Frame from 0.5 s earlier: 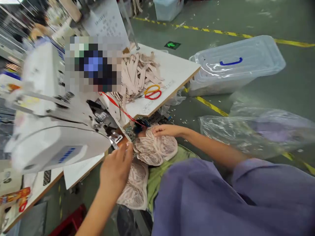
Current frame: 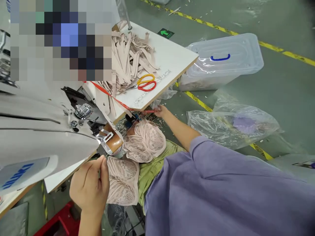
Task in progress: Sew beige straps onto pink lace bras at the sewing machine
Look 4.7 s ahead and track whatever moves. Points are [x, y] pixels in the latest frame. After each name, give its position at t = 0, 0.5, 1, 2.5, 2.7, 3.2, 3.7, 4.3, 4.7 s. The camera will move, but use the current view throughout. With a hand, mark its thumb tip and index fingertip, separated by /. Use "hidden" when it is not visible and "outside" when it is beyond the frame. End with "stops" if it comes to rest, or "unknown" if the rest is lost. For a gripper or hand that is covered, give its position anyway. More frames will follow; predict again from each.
black thread snips on a red ribbon: hidden [180, 118] [125, 159] [126, 149] [129, 149] [137, 155] [172, 115] [166, 132] [231, 105]
left hand: [103, 162]/[103, 159] [106, 155]/[106, 153] [109, 162]/[110, 160] [110, 163]/[113, 165] [107, 162]/[109, 162] [120, 161]/[123, 162] [117, 162]/[114, 160] [129, 152]/[132, 161] [117, 152]/[118, 159]

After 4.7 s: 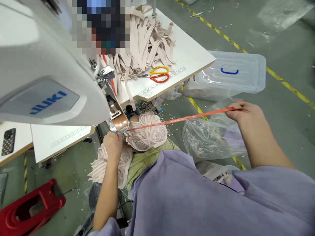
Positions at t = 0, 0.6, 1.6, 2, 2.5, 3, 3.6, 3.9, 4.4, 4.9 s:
black thread snips on a red ribbon: [236, 109] [144, 144] [133, 138] [162, 127] [195, 115] [137, 131] [149, 121] [144, 127] [182, 106] [131, 132]
left hand: [118, 134]/[118, 141] [125, 137]/[129, 142] [124, 144]/[125, 153] [107, 153]/[108, 160] [110, 160]/[106, 158] [181, 201]/[178, 196] [113, 123]/[115, 131] [138, 151]/[140, 145] [129, 137]/[131, 138] [123, 136]/[125, 138]
right hand: [247, 92]/[250, 99] [143, 138]/[139, 151] [130, 138]/[132, 145] [161, 135]/[166, 139] [186, 117]/[188, 117] [121, 137]/[127, 127] [138, 126]/[137, 127] [134, 131]/[134, 136] [172, 107]/[169, 113] [132, 129]/[130, 139]

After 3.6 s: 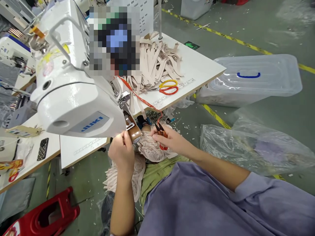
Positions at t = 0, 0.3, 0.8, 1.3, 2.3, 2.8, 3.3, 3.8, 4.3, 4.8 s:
black thread snips on a red ribbon: [161, 132] [157, 137] [193, 117] [146, 142] [155, 127] [134, 128] [167, 144] [154, 141] hidden hidden
left hand: [129, 134]/[130, 141] [152, 159]/[154, 154] [143, 147]/[145, 147] [138, 145]/[141, 147] [124, 131]/[124, 143] [125, 129]/[126, 136] [146, 151]/[150, 144] [136, 137]/[137, 142] [133, 136]/[136, 143] [127, 131]/[130, 138]
right hand: [151, 136]/[150, 137] [149, 141]/[148, 146] [183, 118]/[181, 124] [146, 139]/[145, 148] [150, 133]/[151, 135] [130, 128]/[125, 124] [163, 149]/[169, 150] [153, 131]/[152, 143] [164, 119]/[163, 124] [184, 125]/[187, 125]

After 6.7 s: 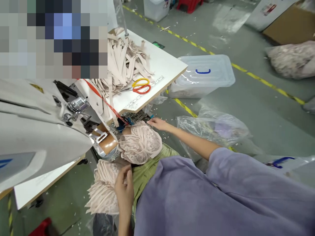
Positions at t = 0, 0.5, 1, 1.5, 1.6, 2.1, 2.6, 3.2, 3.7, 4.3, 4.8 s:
pink lace bra with beige strap: [140, 144] [143, 149] [121, 172] [113, 158] [113, 157] [117, 150] [119, 149] [117, 149] [117, 153] [117, 154] [130, 162]
left hand: [129, 173]/[130, 168] [141, 149]/[136, 141] [106, 172]/[109, 169] [96, 163]/[98, 156] [101, 162]/[98, 155] [118, 156]/[109, 144] [118, 156]/[109, 145] [108, 158]/[91, 152] [109, 156]/[101, 152] [101, 161]/[100, 156] [101, 171]/[109, 166]

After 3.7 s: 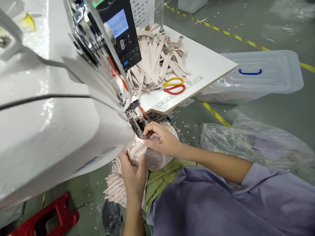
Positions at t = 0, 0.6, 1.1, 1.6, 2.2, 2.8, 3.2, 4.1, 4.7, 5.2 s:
pink lace bra with beige strap: [150, 153] [150, 153] [166, 165] [163, 177] [145, 169] [153, 178] [155, 174] [149, 172] [141, 165] [145, 172]
left hand: [141, 154]/[131, 148] [134, 157]/[130, 151] [135, 167]/[140, 163] [121, 173]/[130, 176] [43, 195]/[41, 201] [146, 172]/[147, 166] [153, 175]/[155, 178] unknown
right hand: [144, 142]/[145, 136] [144, 146]/[146, 137] [155, 151]/[152, 147] [169, 174]/[165, 171] [180, 143]/[182, 139] [150, 181]/[154, 177] [156, 174]/[160, 173] [150, 163]/[152, 162] [149, 166]/[151, 167] [154, 177]/[149, 166]

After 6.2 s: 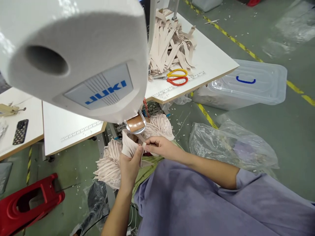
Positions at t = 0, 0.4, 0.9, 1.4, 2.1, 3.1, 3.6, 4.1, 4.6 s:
pink lace bra with beige strap: [134, 146] [136, 145] [136, 144] [140, 145] [140, 143] [145, 139] [141, 140] [126, 137] [127, 131]
left hand: [141, 146]/[141, 145] [145, 147]/[141, 138] [144, 145]/[141, 138] [150, 150]/[148, 143] [148, 146]/[147, 144] [154, 142]/[153, 144] [148, 142]/[146, 140] [129, 159]/[122, 134] [136, 142]/[136, 128]
right hand: [144, 148]/[145, 150] [145, 143]/[146, 146] [147, 144]/[145, 144] [154, 146]/[154, 149] [156, 146]/[152, 145] [158, 143]/[155, 143] [155, 141]/[152, 142] [143, 131]/[145, 134] unknown

